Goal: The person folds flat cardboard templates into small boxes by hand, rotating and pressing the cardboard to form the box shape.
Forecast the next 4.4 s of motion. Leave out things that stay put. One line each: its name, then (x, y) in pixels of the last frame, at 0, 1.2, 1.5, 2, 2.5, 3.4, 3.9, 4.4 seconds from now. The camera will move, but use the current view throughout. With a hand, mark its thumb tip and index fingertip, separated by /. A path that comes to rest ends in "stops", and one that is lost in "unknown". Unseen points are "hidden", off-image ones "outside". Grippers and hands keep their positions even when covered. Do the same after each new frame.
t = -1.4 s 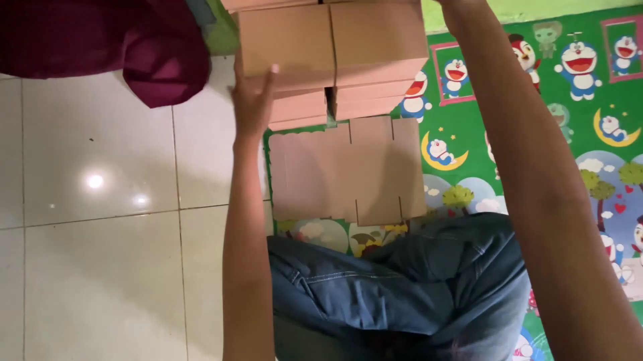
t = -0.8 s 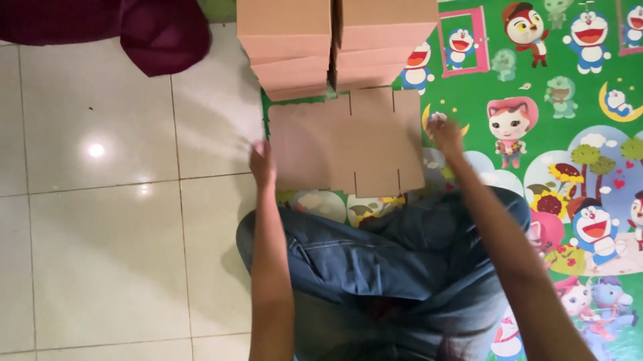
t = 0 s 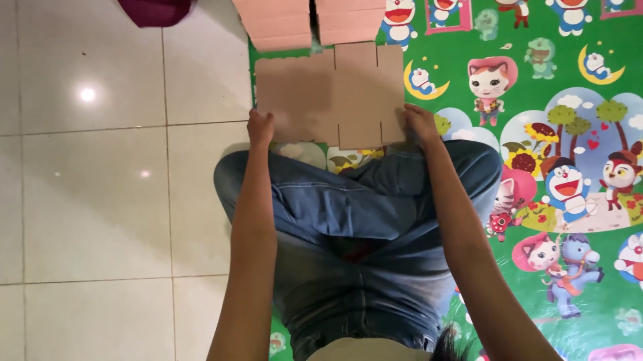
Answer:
flat brown cardboard box template: (331, 96) (332, 93) (331, 93) (340, 99) (340, 101) (323, 108) (321, 120) (320, 112)
left hand: (272, 113)/(258, 110) (265, 113)/(259, 104) (262, 113)/(259, 104) (272, 115)/(268, 111) (283, 129)/(270, 117) (287, 142)/(265, 121) (360, 158)/(349, 128) (370, 162)/(358, 130)
right hand: (406, 110)/(405, 104) (401, 109)/(407, 98) (401, 110)/(407, 99) (411, 111)/(415, 107) (408, 117)/(418, 102) (364, 135)/(369, 107) (360, 151)/(370, 120) (360, 145)/(372, 115)

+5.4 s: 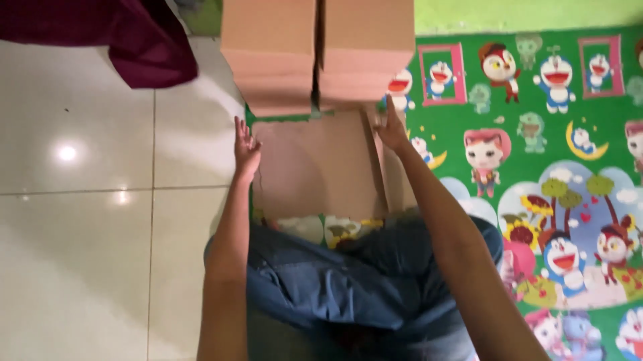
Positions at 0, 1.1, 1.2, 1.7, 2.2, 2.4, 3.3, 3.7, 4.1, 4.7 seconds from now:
left hand: (262, 147)/(234, 120) (277, 158)/(256, 140) (284, 166)/(264, 150) (306, 209)/(281, 167) (310, 209)/(279, 165) (312, 208)/(279, 164) (311, 209)/(278, 165) (299, 184)/(285, 162) (362, 209)/(355, 176) (372, 214)/(353, 180)
right hand: (374, 128)/(389, 97) (400, 126)/(409, 112) (399, 155)/(400, 136) (373, 179)/(380, 159) (373, 178)/(380, 157) (372, 177)/(380, 156) (371, 179)/(378, 158) (372, 178)/(379, 159) (371, 183)/(370, 161) (365, 178)/(366, 157)

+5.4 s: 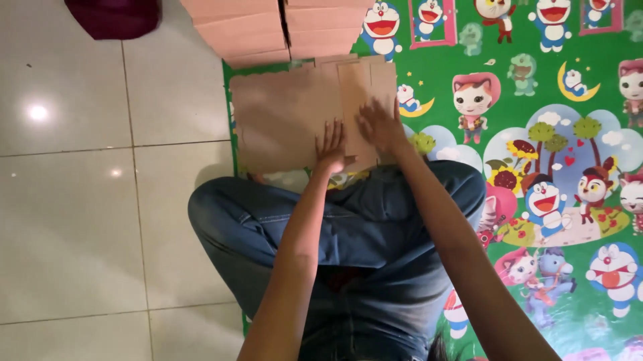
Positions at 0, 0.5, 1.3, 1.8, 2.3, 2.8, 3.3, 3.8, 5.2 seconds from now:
flat brown cardboard box template: (304, 118) (304, 121) (304, 118) (305, 116) (306, 119) (304, 120) (305, 120) (306, 121) (319, 120)
left hand: (358, 156)/(342, 124) (355, 174)/(342, 122) (355, 176)/(342, 122) (364, 157)/(350, 122) (356, 152)/(354, 142) (354, 150)/(354, 144) (355, 152)/(351, 137) (350, 153)/(354, 142) (356, 159)/(352, 130)
right hand: (361, 120)/(360, 106) (366, 164)/(365, 138) (365, 168)/(362, 138) (360, 158)/(365, 121) (359, 156)/(364, 123) (359, 154)/(363, 124) (357, 155)/(361, 124) (360, 154)/(368, 119) (420, 148)/(409, 133)

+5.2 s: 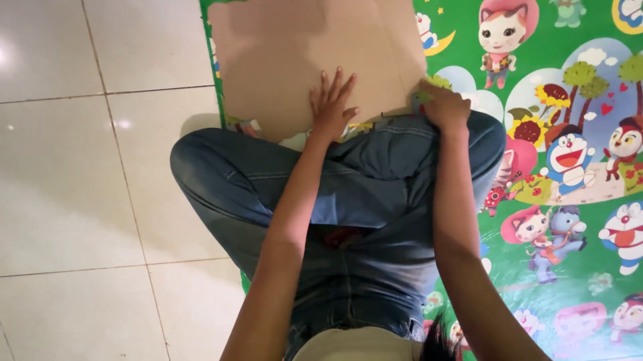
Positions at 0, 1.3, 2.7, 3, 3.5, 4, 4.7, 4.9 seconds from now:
flat brown cardboard box template: (316, 62) (308, 60) (306, 67) (307, 66) (307, 68) (306, 74) stops
left hand: (359, 111)/(355, 76) (365, 108)/(364, 91) (362, 85)/(353, 84) (363, 83)/(353, 82) (359, 112)/(364, 88) (362, 118)/(361, 88) (363, 110)/(371, 85) (367, 109)/(368, 85)
right hand: (433, 99)/(422, 80) (395, 91)/(394, 87) (376, 106)/(371, 78) (377, 110)/(370, 77) (404, 77)/(404, 63) (387, 101)/(389, 76) (385, 103)/(386, 77) (385, 102)/(384, 80)

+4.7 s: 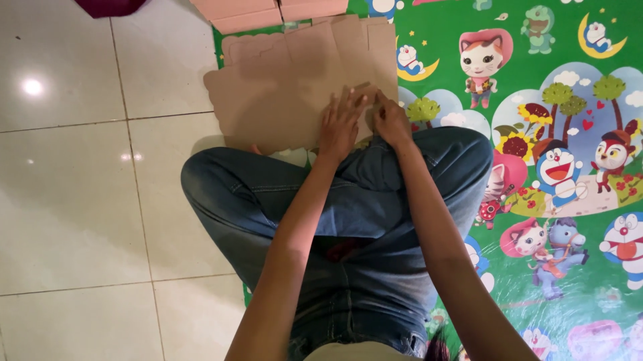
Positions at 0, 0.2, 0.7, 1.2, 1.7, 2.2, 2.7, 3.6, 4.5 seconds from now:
left hand: (356, 121)/(363, 97) (361, 121)/(361, 98) (361, 120)/(358, 97) (360, 120)/(357, 97) (361, 122)/(356, 98) (368, 136)/(357, 98) (370, 137)/(363, 104) (367, 142)/(361, 110) (361, 155)/(361, 110)
right hand: (377, 114)/(377, 91) (377, 113)/(375, 94) (384, 112)/(378, 103) (380, 109)/(377, 90) (379, 105)/(379, 88) (364, 83)/(366, 54) (370, 68)/(359, 13) (364, 78)/(361, 67) (347, 88)/(350, 53)

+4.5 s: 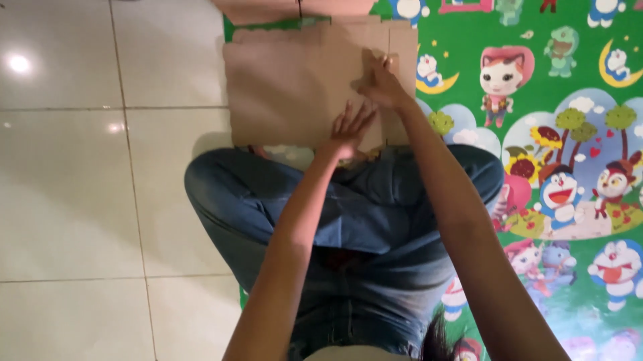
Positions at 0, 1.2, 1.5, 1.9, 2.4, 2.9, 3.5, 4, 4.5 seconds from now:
flat brown cardboard box template: (318, 89) (332, 76) (334, 74) (338, 71) (335, 65) (332, 73) (327, 80) (325, 84) (335, 83)
left hand: (369, 158)/(372, 112) (268, 97)/(259, 75) (270, 95)/(268, 73) (265, 77)/(255, 72) (271, 95)/(249, 74) (356, 136)/(358, 105) (357, 121)/(353, 115) (349, 143)/(354, 114) (351, 128)/(353, 116)
right hand: (361, 89)/(368, 53) (399, 87)/(400, 78) (395, 87)/(397, 76) (397, 82)/(409, 74) (435, 70)/(420, 65) (368, 141)/(364, 104) (373, 118)/(375, 116) (372, 142)/(374, 111) (382, 133)/(381, 127)

